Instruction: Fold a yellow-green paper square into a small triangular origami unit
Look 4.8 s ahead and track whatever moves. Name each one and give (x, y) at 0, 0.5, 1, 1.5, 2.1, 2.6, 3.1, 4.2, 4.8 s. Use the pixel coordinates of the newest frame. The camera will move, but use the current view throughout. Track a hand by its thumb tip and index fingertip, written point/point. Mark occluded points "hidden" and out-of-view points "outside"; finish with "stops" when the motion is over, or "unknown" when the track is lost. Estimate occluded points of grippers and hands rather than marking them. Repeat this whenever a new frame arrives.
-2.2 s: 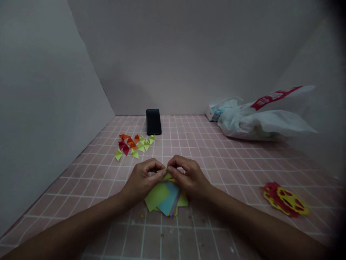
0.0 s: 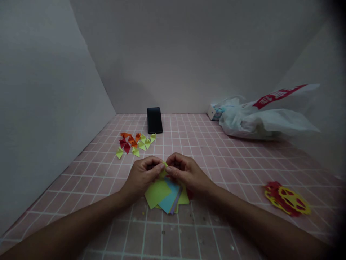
left hand: (166, 165)/(164, 168) (166, 165)/(163, 170) (162, 160)/(160, 166) (164, 163)/(162, 169) (167, 165)/(163, 166) (168, 168)/(165, 172) (172, 171)/(164, 179) (169, 168)/(164, 174) (165, 163)/(160, 169)
right hand: (164, 169)/(168, 169) (165, 168)/(171, 175) (167, 164)/(173, 173) (164, 169)/(170, 176) (168, 164)/(171, 169) (168, 165)/(173, 170) (170, 163)/(176, 170) (168, 164)/(174, 171) (166, 167)/(172, 173)

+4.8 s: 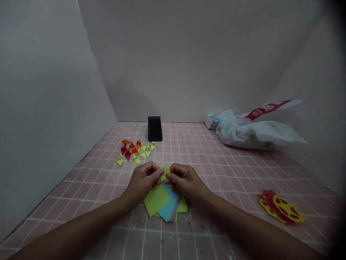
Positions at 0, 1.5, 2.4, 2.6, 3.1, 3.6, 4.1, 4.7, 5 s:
left hand: (165, 170)/(160, 177) (166, 171)/(161, 163) (163, 168)/(162, 163) (163, 167)/(161, 163) (164, 170)/(161, 162) (167, 175)/(163, 164) (166, 174)/(163, 171) (162, 175)/(164, 163) (161, 178)/(167, 169)
right hand: (166, 175)/(171, 180) (169, 174)/(169, 173) (167, 173)/(168, 169) (166, 175)/(167, 169) (167, 170)/(168, 168) (169, 167)/(171, 170) (167, 171)/(170, 172) (167, 175)/(166, 171) (168, 174)/(166, 175)

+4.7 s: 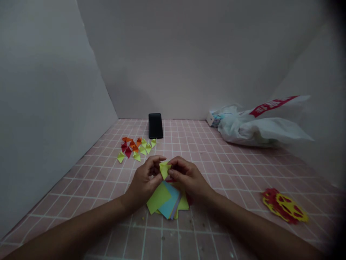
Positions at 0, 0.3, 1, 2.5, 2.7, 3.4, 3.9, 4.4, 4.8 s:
left hand: (163, 173)/(165, 160) (162, 175)/(168, 167) (167, 173)/(165, 167) (165, 172)/(165, 168) (165, 172)/(164, 169) (163, 171)/(165, 170) (163, 171)/(165, 167) (163, 170)/(166, 172) (162, 169)/(163, 173)
right hand: (168, 172)/(167, 169) (169, 172)/(167, 173) (167, 174)/(167, 172) (172, 168)/(173, 173) (172, 167)/(173, 173) (173, 167)/(174, 173) (173, 168)/(174, 173) (173, 168)/(174, 174) (169, 172)/(171, 174)

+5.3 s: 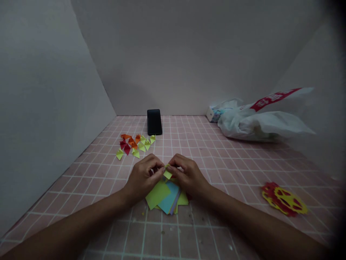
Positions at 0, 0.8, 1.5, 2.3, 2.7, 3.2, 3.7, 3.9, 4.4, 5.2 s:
small yellow-green folded paper: (168, 173) (171, 166) (167, 168) (167, 165) (166, 167) (166, 167) (165, 165) (167, 165) (166, 168) (164, 166)
left hand: (163, 168)/(163, 172) (169, 171)/(166, 159) (163, 167)/(158, 162) (165, 168)/(163, 167) (163, 166)/(158, 168) (167, 170)/(162, 161) (167, 169)/(164, 172) (166, 168)/(163, 173) (166, 169)/(162, 174) (164, 165)/(157, 173)
right hand: (168, 166)/(170, 173) (172, 157)/(176, 162) (164, 170)/(168, 170) (166, 168)/(170, 170) (166, 169)/(169, 172) (167, 166)/(170, 168) (167, 166)/(169, 167) (167, 166)/(169, 166) (167, 165)/(171, 169) (171, 159)/(172, 171)

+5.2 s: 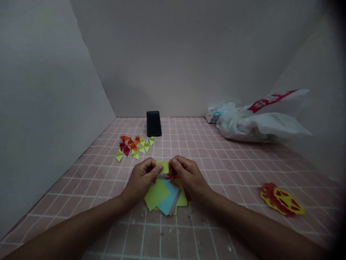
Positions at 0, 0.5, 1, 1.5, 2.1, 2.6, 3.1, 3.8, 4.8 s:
left hand: (163, 167)/(156, 174) (166, 168)/(161, 167) (166, 168)/(160, 171) (167, 169)/(163, 166) (166, 169)/(160, 173) (165, 168)/(158, 172) (163, 165)/(164, 164) (162, 165)/(159, 171) (171, 175)/(165, 181)
right hand: (170, 161)/(171, 172) (167, 167)/(169, 169) (168, 166)/(172, 166) (168, 166)/(171, 169) (167, 169)/(170, 172) (165, 168)/(167, 171) (170, 161)/(174, 165) (168, 164)/(171, 169) (167, 167)/(172, 176)

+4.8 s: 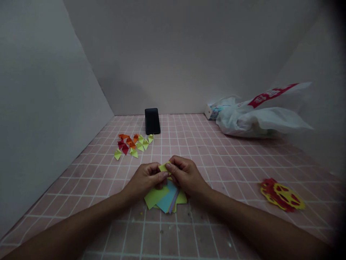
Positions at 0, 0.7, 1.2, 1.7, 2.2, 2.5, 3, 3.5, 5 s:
small yellow-green folded paper: (164, 169) (165, 168) (167, 171) (167, 176) (165, 170) (164, 167) (165, 168) (162, 162) (163, 168)
left hand: (170, 173)/(163, 179) (170, 172)/(161, 178) (166, 170)/(161, 179) (166, 171)/(162, 179) (165, 169)/(161, 176) (163, 166)/(158, 174) (165, 167)/(160, 176) (162, 163)/(160, 172) (164, 166)/(163, 169)

